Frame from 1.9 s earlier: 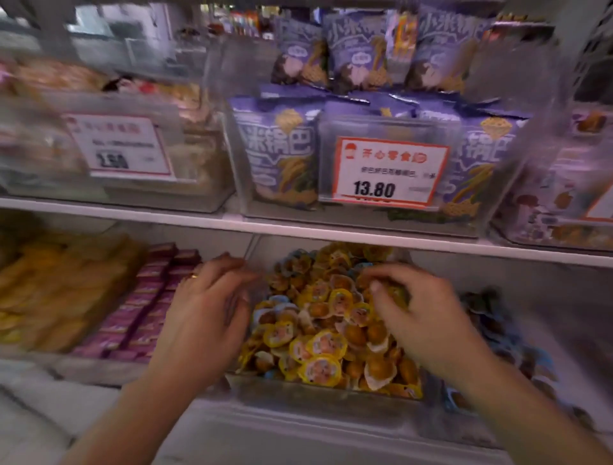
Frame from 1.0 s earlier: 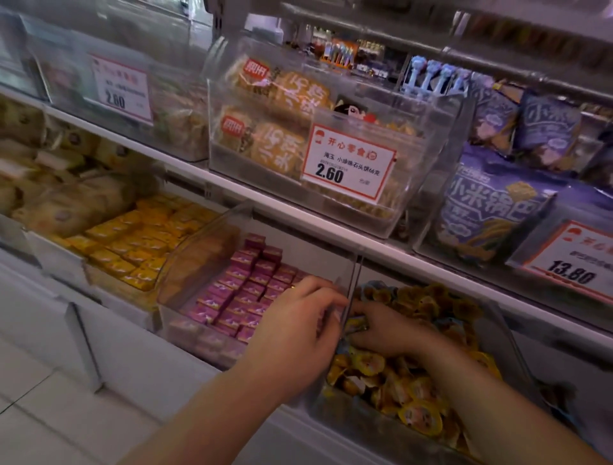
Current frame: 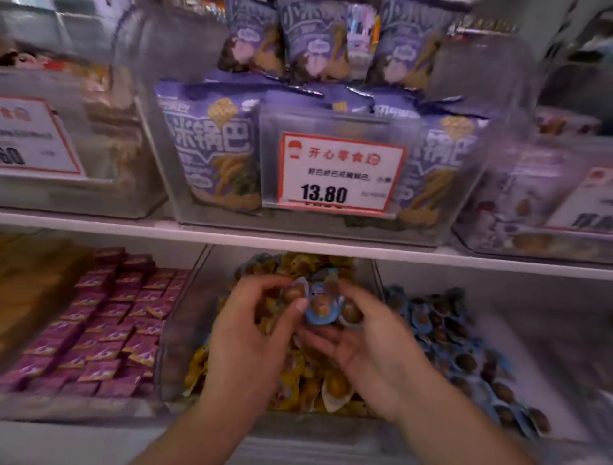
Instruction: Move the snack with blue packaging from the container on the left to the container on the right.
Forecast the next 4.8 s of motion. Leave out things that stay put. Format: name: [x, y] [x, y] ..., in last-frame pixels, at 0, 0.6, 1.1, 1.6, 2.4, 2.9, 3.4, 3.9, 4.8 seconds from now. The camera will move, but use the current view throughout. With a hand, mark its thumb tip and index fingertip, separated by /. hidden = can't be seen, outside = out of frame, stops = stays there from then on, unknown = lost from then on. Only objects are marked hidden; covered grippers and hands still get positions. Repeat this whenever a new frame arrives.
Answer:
first bunch of blue snack cups: [323, 303] [444, 306] hidden hidden hidden hidden hidden hidden hidden
second bunch of blue snack cups: hidden hidden hidden hidden [286, 303] [251, 301] [147, 344] [117, 336] [179, 352]
third bunch of blue snack cups: hidden hidden [255, 269] [255, 269] [255, 269] [255, 269] hidden hidden [276, 259]
left hand: [300, 298]/[293, 286] [356, 350]/[362, 313] [282, 331]/[286, 303] [267, 311]/[270, 300] [261, 298]/[271, 292] [241, 278]/[264, 282] [162, 305]/[176, 303] [133, 299]/[142, 300] [191, 308]/[200, 318]
right hand: [330, 285]/[309, 290] [434, 288]/[429, 282] [318, 295]/[311, 263] [290, 318]/[289, 287] [290, 318]/[277, 284] [250, 307]/[244, 279] [225, 281]/[238, 251] [217, 300]/[227, 278] [243, 284]/[258, 267]

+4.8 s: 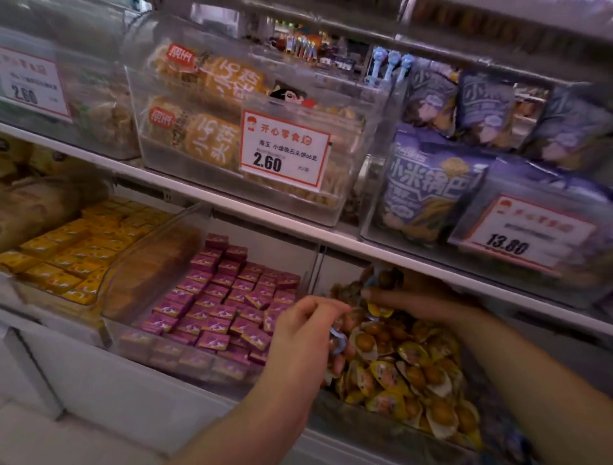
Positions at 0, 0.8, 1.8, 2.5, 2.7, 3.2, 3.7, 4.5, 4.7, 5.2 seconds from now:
second bunch of blue snack cups: [337, 342] [390, 328] [369, 302] [401, 313] [422, 304] [606, 390] outside hidden hidden hidden
third bunch of blue snack cups: [380, 281] [410, 331] [395, 323] [418, 326] [440, 303] outside outside hidden hidden hidden
single blue snack cup: hidden hidden hidden hidden hidden hidden hidden hidden [576, 446] [567, 421]
left hand: [340, 308]/[351, 318] [409, 358]/[402, 318] [369, 295]/[365, 293] [397, 300]/[389, 307] [413, 291]/[421, 305] [600, 395]/[600, 359] [605, 404]/[605, 387] [412, 377]/[416, 350] [450, 410]/[447, 373] [445, 392]/[442, 373]
right hand: [358, 297]/[364, 284] [424, 368]/[412, 323] [417, 314]/[411, 299] [405, 326]/[421, 322] [441, 299]/[437, 294] [582, 362]/[563, 365] outside [553, 380]/[536, 380] [550, 457]/outside [577, 424]/[566, 395]

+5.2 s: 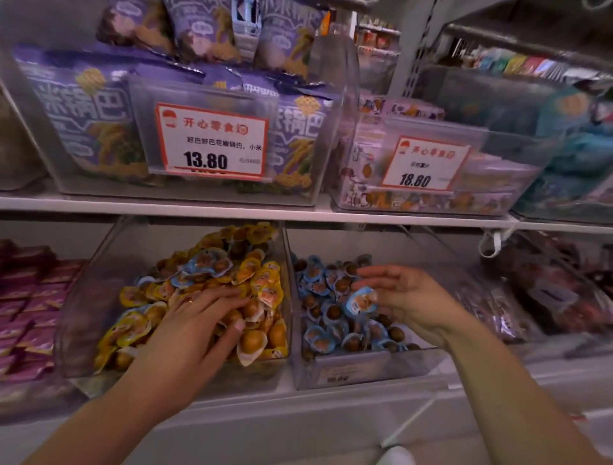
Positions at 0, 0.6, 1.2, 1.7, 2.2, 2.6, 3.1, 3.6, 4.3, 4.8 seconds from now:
fourth bunch of blue snack cups: [206, 265] [206, 265] [206, 265] [177, 268] [204, 265] [298, 278] [316, 268] hidden hidden hidden
fifth bunch of blue snack cups: hidden hidden hidden hidden hidden hidden hidden hidden [138, 275] [193, 235]
left hand: [241, 321]/[251, 303] [136, 286]/[151, 271] [41, 274]/[68, 258] [71, 282]/[91, 267] [177, 273]/[169, 234] [266, 299]/[277, 258] [264, 311]/[271, 294] [67, 290]/[89, 265] [33, 281]/[52, 254] [114, 274]/[131, 248]
right hand: [368, 302]/[359, 282] [223, 264]/[210, 250] [206, 238]/[201, 234] [161, 293]/[159, 272] [190, 248]/[179, 250] [286, 256]/[279, 254] [317, 242]/[310, 243] [210, 262]/[200, 252] [117, 311]/[128, 293] [166, 257]/[178, 238]

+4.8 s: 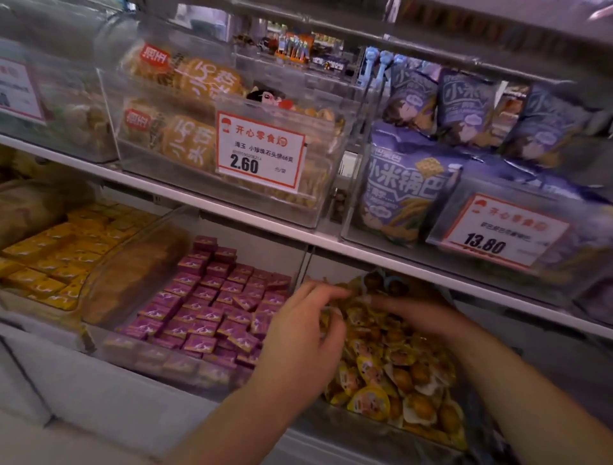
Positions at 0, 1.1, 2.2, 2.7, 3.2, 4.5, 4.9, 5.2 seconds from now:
fifth bunch of blue snack cups: [384, 285] [418, 335] hidden hidden hidden hidden hidden hidden
sixth bunch of blue snack cups: hidden hidden hidden hidden [308, 324] hidden [375, 306] [370, 322]
left hand: [341, 309]/[354, 288] [434, 346]/[440, 320] [288, 311]/[295, 288] [293, 323]/[297, 291] [289, 324]/[297, 295] [290, 312]/[300, 289] [390, 331]/[381, 282] [365, 331]/[377, 312]
right hand: [361, 299]/[364, 281] [429, 317]/[402, 315] [346, 381]/[333, 346] [330, 321]/[323, 301] [328, 345]/[325, 337] [299, 338]/[293, 323] [379, 318]/[376, 304] [388, 327]/[383, 314]

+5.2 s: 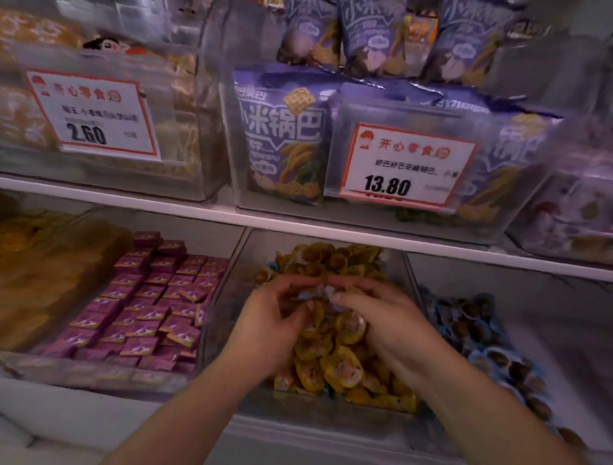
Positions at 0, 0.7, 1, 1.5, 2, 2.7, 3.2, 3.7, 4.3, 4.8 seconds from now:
sixth bunch of blue snack cups: [321, 293] [294, 282] [254, 277] [192, 273] [188, 276] [268, 278] [434, 307] [448, 317] hidden hidden
seventh bunch of blue snack cups: hidden hidden hidden hidden [265, 305] [355, 284] [440, 311] [464, 320] hidden hidden
left hand: [309, 305]/[318, 282] [290, 272]/[301, 272] [269, 274]/[267, 259] [194, 258]/[191, 253] [184, 261]/[181, 254] [279, 283]/[268, 274] [451, 340]/[431, 270] [384, 318]/[390, 298] [208, 306]/[225, 285] [181, 285]/[195, 265]
right hand: [328, 297]/[326, 284] [309, 296]/[310, 268] [270, 299]/[273, 270] [246, 343]/[247, 300] [246, 334]/[240, 299] [325, 287]/[320, 272] [419, 294]/[401, 285] [475, 286]/[462, 286] [271, 323]/[262, 308] [221, 343]/[234, 320]

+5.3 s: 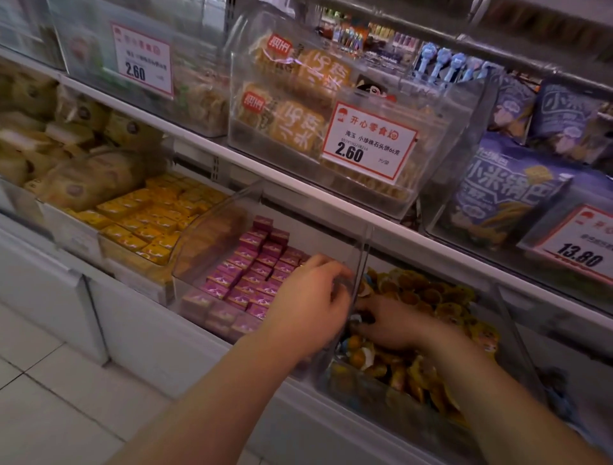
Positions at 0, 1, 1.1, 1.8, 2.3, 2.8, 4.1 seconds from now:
eighth bunch of blue snack cups: [359, 317] hidden hidden [444, 319] [443, 328] [420, 311] [520, 336]
left hand: [345, 284]/[356, 271] [352, 297]/[362, 280] [352, 297]/[363, 279] [444, 337]/[448, 295] [445, 338]/[434, 315] [413, 289]/[435, 297] [530, 344]/[541, 343]
right hand: [349, 325]/[335, 321] [338, 329]/[340, 324] [336, 330]/[336, 319] [440, 332]/[432, 305] [454, 325]/[437, 312] [412, 334]/[431, 286] [521, 328]/[489, 326]

